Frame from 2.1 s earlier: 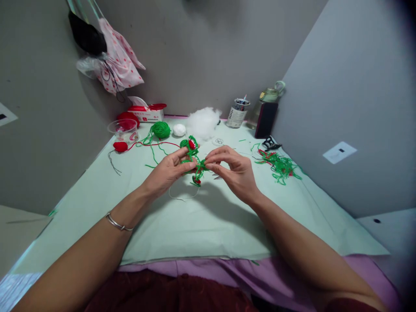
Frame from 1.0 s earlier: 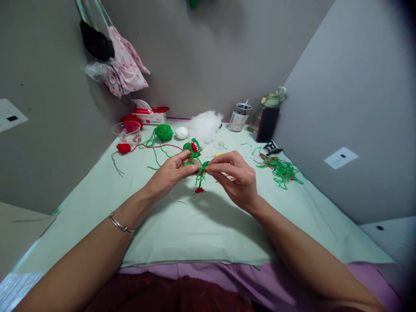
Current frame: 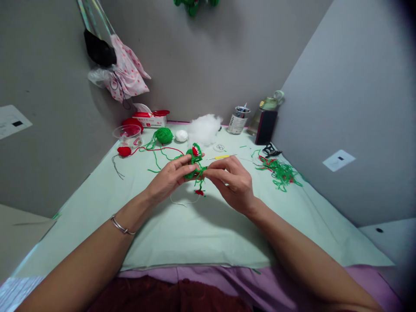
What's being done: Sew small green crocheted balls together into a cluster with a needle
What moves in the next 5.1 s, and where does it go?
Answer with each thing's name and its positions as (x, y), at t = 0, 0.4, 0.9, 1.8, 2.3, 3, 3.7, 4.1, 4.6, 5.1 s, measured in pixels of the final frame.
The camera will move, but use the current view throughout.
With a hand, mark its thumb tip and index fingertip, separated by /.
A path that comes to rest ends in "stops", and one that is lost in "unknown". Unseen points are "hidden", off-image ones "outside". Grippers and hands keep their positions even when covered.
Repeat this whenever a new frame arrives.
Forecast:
cluster of green crocheted balls with red accents: (195, 168) (196, 168) (199, 171) (199, 172) (195, 171) (195, 172) (198, 167) (198, 174) (199, 177) (196, 177)
metal sewing needle: hidden hidden hidden hidden hidden hidden (215, 161) (217, 159) (219, 157) (219, 153)
left hand: (199, 165)/(205, 160) (201, 174)/(203, 165) (203, 172)/(203, 165) (203, 173)/(204, 157) (204, 175)/(204, 156) (204, 171)/(203, 155) (200, 173)/(204, 155) (207, 177)/(209, 169) (203, 174)/(207, 164) (200, 169)/(207, 162)
right hand: (210, 172)/(201, 177) (208, 172)/(202, 172) (210, 168)/(209, 175) (203, 174)/(200, 174) (199, 180)/(197, 175) (197, 179)/(198, 181) (216, 168)/(220, 172) (213, 167)/(216, 171) (221, 157)/(224, 161) (223, 156)/(220, 155)

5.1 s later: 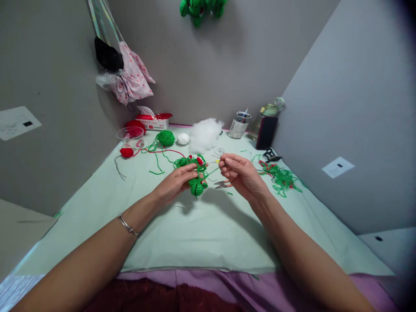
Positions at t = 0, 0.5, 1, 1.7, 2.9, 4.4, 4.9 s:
metal sewing needle: (220, 157) (220, 156) (224, 153) (211, 168) (210, 168) (208, 170) (209, 172)
left hand: (201, 172)/(208, 165) (205, 185)/(209, 167) (204, 178)/(206, 166) (207, 180)/(201, 167) (207, 178)/(199, 167) (200, 167)/(197, 167) (203, 172)/(203, 178)
right hand: (224, 160)/(221, 159) (224, 160)/(221, 157) (224, 159)/(224, 156) (213, 170)/(212, 171) (209, 169)/(212, 171) (212, 172)/(210, 175) (211, 174)/(209, 176)

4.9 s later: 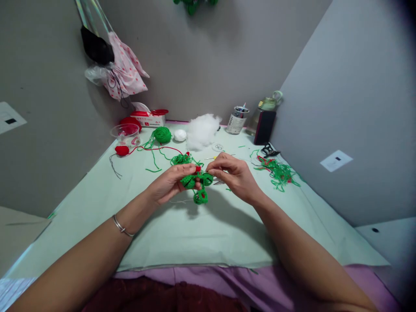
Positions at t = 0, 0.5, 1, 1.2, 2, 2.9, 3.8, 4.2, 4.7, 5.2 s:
cluster of green crocheted balls with red accents: (198, 182) (198, 181) (200, 189) (199, 190) (199, 191) (199, 188) (200, 186) (195, 175) (194, 175) (196, 178)
metal sewing needle: (206, 168) (203, 166) hidden hidden hidden hidden (206, 160) (202, 168) stops
left hand: (200, 169)/(200, 175) (203, 170)/(199, 171) (207, 175)/(200, 178) (206, 175)/(201, 179) (205, 176)/(202, 180) (203, 175)/(196, 177) (204, 174)/(200, 175) (195, 164)/(194, 164) (195, 164)/(193, 165) (200, 169)/(195, 168)
right hand: (208, 170)/(206, 173) (209, 169)/(203, 171) (207, 172)/(200, 175) (206, 174)/(198, 177) (205, 176)/(196, 180) (202, 176)/(197, 182) (205, 167)/(206, 168) (205, 169)/(205, 173) (206, 173)/(205, 177) (202, 173)/(203, 176)

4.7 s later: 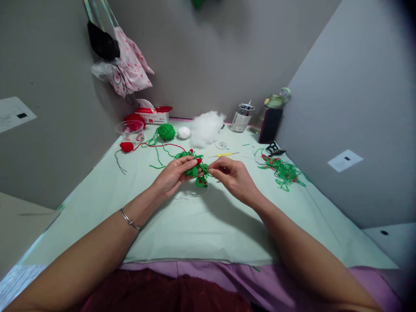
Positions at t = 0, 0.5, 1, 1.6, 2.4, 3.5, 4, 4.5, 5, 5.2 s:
cluster of green crocheted balls with red accents: (198, 172) (200, 175) (199, 175) (199, 176) (210, 192) (197, 195) (193, 195) (192, 191) stops
metal sewing needle: (206, 167) (205, 166) (203, 165) (210, 164) (215, 158) (215, 159) (216, 158) (216, 168) hidden hidden
orange-handled thread snips: (227, 180) (227, 180) (227, 180) (227, 180) (227, 180) (227, 180) (227, 180) (228, 179) (228, 170) (219, 176)
left hand: (200, 161)/(197, 162) (204, 166)/(199, 165) (201, 163)/(197, 162) (206, 165)/(205, 165) (213, 179)/(211, 182) (214, 179)/(208, 185) (212, 180)/(207, 184) (209, 171)/(203, 172) (208, 169)/(199, 171) (207, 166)/(201, 170)
right hand: (210, 170)/(209, 174) (206, 170)/(207, 174) (206, 170)/(203, 172) (205, 174)/(206, 166) (222, 154)/(219, 159) (220, 152)/(222, 156) (218, 155)/(223, 159) (234, 183)/(230, 178) (226, 166)/(222, 173) (216, 178)/(215, 182)

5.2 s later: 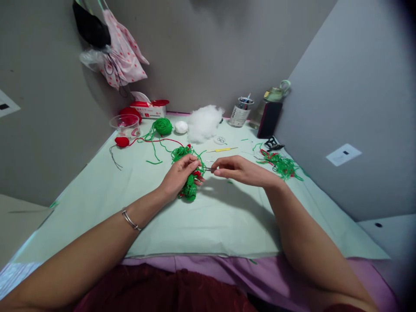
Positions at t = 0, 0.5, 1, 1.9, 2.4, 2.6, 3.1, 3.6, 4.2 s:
cluster of green crocheted balls with red accents: (190, 186) (192, 188) (191, 188) (189, 188) (195, 196) (202, 204) (199, 201) stops
orange-handled thread snips: (216, 171) (210, 174) (209, 173) (207, 171) (227, 186) stops
small green crocheted ball with yarn tail: hidden hidden hidden hidden hidden hidden hidden (182, 154) (200, 156)
left hand: (205, 161)/(199, 165) (209, 165)/(202, 169) (206, 164)/(200, 167) (203, 162)/(197, 166) (213, 178)/(209, 183) (219, 187)/(218, 190) (165, 138)/(164, 141) (183, 156)/(186, 151) (204, 160)/(204, 151)
right hand: (214, 173)/(213, 177) (208, 177)/(209, 182) (207, 178)/(208, 179) (203, 174)/(205, 178) (224, 165)/(223, 169) (216, 166)/(214, 166) (220, 164)/(216, 165) (215, 160)/(212, 160) (205, 169)/(208, 171)

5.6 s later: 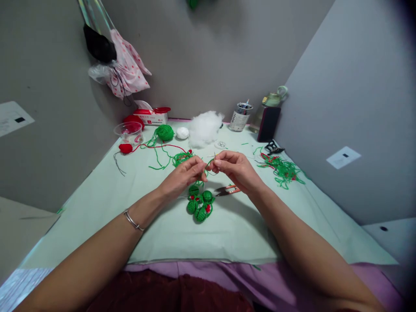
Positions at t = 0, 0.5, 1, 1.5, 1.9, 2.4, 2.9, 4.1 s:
metal sewing needle: (214, 158) (211, 159) (208, 160) (206, 163) (206, 163) (206, 163) (205, 164) (204, 168)
small green crocheted ball with yarn tail: (194, 190) (195, 182) (201, 187) (200, 184) (201, 185) (200, 185) hidden hidden
left hand: (207, 162)/(204, 173) (202, 159)/(205, 163) (206, 169)/(214, 159) (203, 170)/(211, 155) (204, 170)/(213, 157) (204, 170)/(212, 155) (203, 171)/(211, 157) (196, 175)/(208, 165)
right hand: (213, 162)/(215, 165) (199, 182)/(201, 185) (210, 159)/(212, 160) (207, 166)/(202, 166) (207, 165)/(205, 169) (207, 166)/(205, 170) (206, 168)/(204, 172) (206, 170)/(205, 174)

